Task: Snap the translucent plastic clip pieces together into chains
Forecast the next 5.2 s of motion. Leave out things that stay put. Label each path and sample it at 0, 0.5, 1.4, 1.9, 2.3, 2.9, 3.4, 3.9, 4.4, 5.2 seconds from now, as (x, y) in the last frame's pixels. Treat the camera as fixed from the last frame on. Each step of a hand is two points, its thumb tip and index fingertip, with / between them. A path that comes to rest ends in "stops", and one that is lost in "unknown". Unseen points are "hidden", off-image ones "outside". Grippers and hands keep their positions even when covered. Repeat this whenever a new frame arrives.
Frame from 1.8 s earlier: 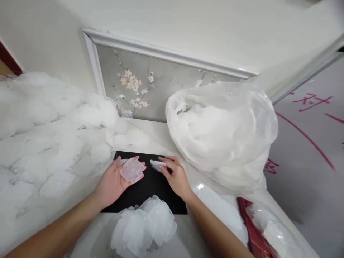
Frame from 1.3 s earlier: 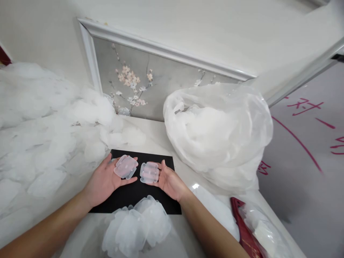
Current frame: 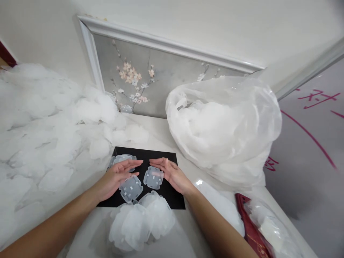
translucent plastic clip piece: (131, 188) (129, 176) hidden hidden hidden hidden hidden hidden hidden hidden
translucent plastic clip piece: (154, 178) (163, 174) hidden hidden hidden hidden hidden hidden hidden hidden
bunch of translucent clip pieces: (141, 221) (141, 221) (143, 222) (140, 222) (210, 107) hidden hidden hidden hidden hidden
large plastic bag of clip pieces: (223, 130) (223, 130) (223, 130) (223, 130) (223, 130) (223, 130) (215, 126) (216, 129) (218, 131) (224, 136)
left hand: (135, 172)/(140, 163) (128, 174)/(133, 168) (137, 210)/(142, 191) (126, 244)/(133, 217) (197, 120)/(192, 107) (160, 111)/(161, 109) (194, 149)/(205, 143) (205, 131)/(218, 134) (120, 162)/(127, 159) (105, 149)/(101, 147)
right hand: (165, 159)/(154, 163) (163, 165)/(161, 162) (154, 198)/(149, 188) (150, 248)/(152, 218) (207, 121)/(221, 105) (188, 125)/(186, 117) (214, 137)/(211, 118) (222, 118)/(240, 115) unknown

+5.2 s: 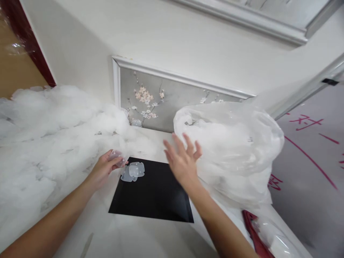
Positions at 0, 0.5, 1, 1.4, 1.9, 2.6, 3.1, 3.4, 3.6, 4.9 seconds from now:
translucent plastic clip piece: (117, 158) (137, 174) (122, 158) (136, 185) (137, 183) (139, 184) (140, 184) (141, 186) (138, 226) (139, 225)
translucent plastic clip piece: (137, 169) (137, 169) (137, 170) (154, 185) (157, 180) (161, 179) (161, 180) (162, 181) (163, 219) (162, 218)
left hand: (125, 156)/(120, 154) (137, 177)/(141, 167) (124, 156)/(124, 152) (137, 180)/(142, 170) (135, 185)/(145, 171) (142, 170)/(144, 173) (140, 166)/(143, 173) (142, 170)/(142, 181) (144, 204)/(144, 212) (141, 179)/(139, 174)
right hand: (166, 152)/(161, 143) (190, 139)/(192, 130) (135, 179)/(133, 162) (158, 183)/(155, 176) (167, 176)/(162, 171) (167, 174)/(164, 173) (173, 168)/(162, 173) (175, 169)/(163, 176) (175, 206)/(166, 214) (162, 171)/(164, 170)

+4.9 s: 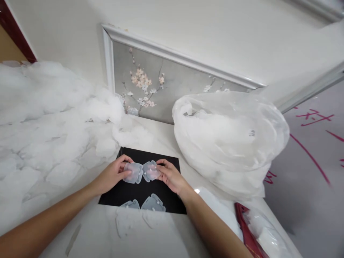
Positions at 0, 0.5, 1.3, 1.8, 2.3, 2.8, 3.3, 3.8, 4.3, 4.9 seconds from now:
translucent plastic clip piece: (133, 173) (131, 168) (132, 176) (132, 173) (132, 172) (130, 211) (125, 231) stops
translucent plastic clip piece: (151, 171) (153, 169) (153, 170) (154, 172) (154, 172) (156, 209) (152, 234) stops
translucent plastic clip piece: hidden hidden hidden hidden hidden hidden hidden hidden (150, 165) (164, 161)
left hand: (133, 171)/(132, 166) (131, 162)/(133, 160) (126, 184)/(134, 181) (131, 159)/(130, 164) (128, 155)/(134, 161) (131, 200)/(142, 205) (126, 177)/(132, 172) (107, 148)/(109, 145) (131, 161)/(135, 158) (149, 171)/(150, 172)
right hand: (156, 164)/(159, 163) (160, 165)/(159, 162) (157, 176)/(154, 163) (163, 159)/(157, 163) (166, 157)/(155, 163) (167, 184)/(157, 194) (146, 180)/(141, 178) (127, 142)/(118, 137) (152, 171)/(151, 161) (174, 152)/(167, 155)

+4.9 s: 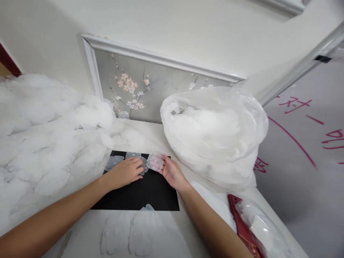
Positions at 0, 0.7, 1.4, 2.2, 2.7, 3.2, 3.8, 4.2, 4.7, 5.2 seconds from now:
translucent plastic clip piece: (141, 166) (127, 172) (126, 198) (123, 215) stops
translucent plastic clip piece: (155, 162) (147, 169) (148, 185) (144, 212) stops
translucent plastic clip piece: (114, 163) (114, 163) (114, 163) (114, 163) (115, 166) (118, 170) (124, 170) (124, 170) (122, 170) (121, 176)
translucent plastic clip piece: hidden hidden (133, 167) (133, 167) (133, 169) (140, 169) (141, 171) (142, 171) (142, 169) (144, 175)
left hand: (141, 173)/(141, 174) (124, 161)/(128, 162) (118, 166)/(132, 184) (126, 189)/(132, 194) (113, 165)/(117, 159) (120, 167)/(120, 166) (112, 155)/(126, 159) (111, 154)/(125, 159) (110, 154)/(125, 158) (112, 157)/(124, 165)
right hand: (162, 153)/(157, 156) (153, 164)/(148, 160) (161, 164)/(146, 177) (142, 187)/(137, 189) (136, 170)/(137, 164) (141, 170)/(141, 164) (153, 158)/(142, 161) (155, 157)/(143, 160) (155, 157)/(144, 159) (150, 161)/(146, 161)

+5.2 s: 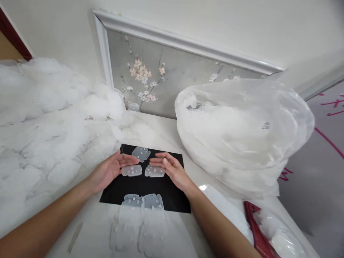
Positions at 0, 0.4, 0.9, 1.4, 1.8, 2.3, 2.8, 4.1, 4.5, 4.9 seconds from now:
translucent plastic clip piece: (132, 171) (130, 173) (128, 172) (125, 207) (127, 212) (127, 212) (127, 212) hidden hidden hidden
translucent plastic clip piece: (155, 171) (154, 174) (153, 174) (156, 196) (154, 211) stops
translucent plastic clip piece: (141, 153) (141, 153) (141, 153) (141, 153) (141, 153) (146, 162) (152, 169) (156, 171) stops
translucent plastic clip piece: hidden hidden hidden hidden hidden (98, 152) (133, 168) (136, 177) stops
left hand: (122, 151)/(135, 159) (130, 158)/(136, 154) (132, 166)/(135, 159) (134, 196)/(141, 186) (115, 161)/(114, 159) (104, 155)/(98, 158) (134, 164)/(136, 161) (122, 171)/(134, 173) (133, 171)/(134, 174) (135, 174)/(135, 179)
right hand: (163, 158)/(157, 157) (159, 160)/(157, 158) (157, 162)/(156, 160) (152, 182)/(150, 176) (146, 164)/(145, 163) (149, 154)/(153, 159) (161, 159)/(155, 160) (166, 167)/(158, 164) (158, 167)/(157, 168) (154, 170)/(155, 171)

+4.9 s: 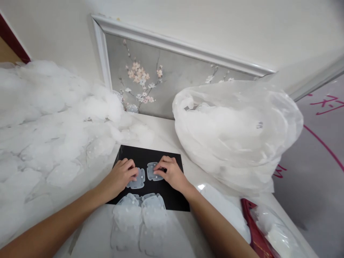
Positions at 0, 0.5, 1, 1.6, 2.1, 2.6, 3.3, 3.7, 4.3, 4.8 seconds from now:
translucent plastic clip piece: (155, 171) (155, 171) (153, 203) stops
translucent plastic clip piece: (135, 178) (131, 205) (129, 210) stops
translucent plastic clip piece: hidden hidden hidden (118, 161) (131, 167) (132, 166) (132, 164) (132, 165) (129, 173) (128, 176)
translucent plastic clip piece: hidden hidden hidden (147, 149) (151, 163) (154, 166) (153, 162) (152, 163) (148, 175) (148, 174)
left hand: (135, 174)/(135, 179) (134, 194)/(131, 201) (104, 152)/(103, 145) (116, 152)/(114, 155) (123, 152)/(133, 156) (124, 152)/(133, 155) (122, 150)/(131, 153) (122, 150)/(133, 154) (116, 148)/(133, 152) (133, 169)/(135, 161)
right hand: (154, 170)/(154, 171) (152, 172)/(154, 174) (148, 155)/(145, 151) (150, 142)/(151, 147) (158, 165)/(156, 155) (157, 160)/(156, 164) (165, 152)/(155, 158) (164, 152)/(154, 158) (168, 153)/(155, 161) (151, 168)/(150, 165)

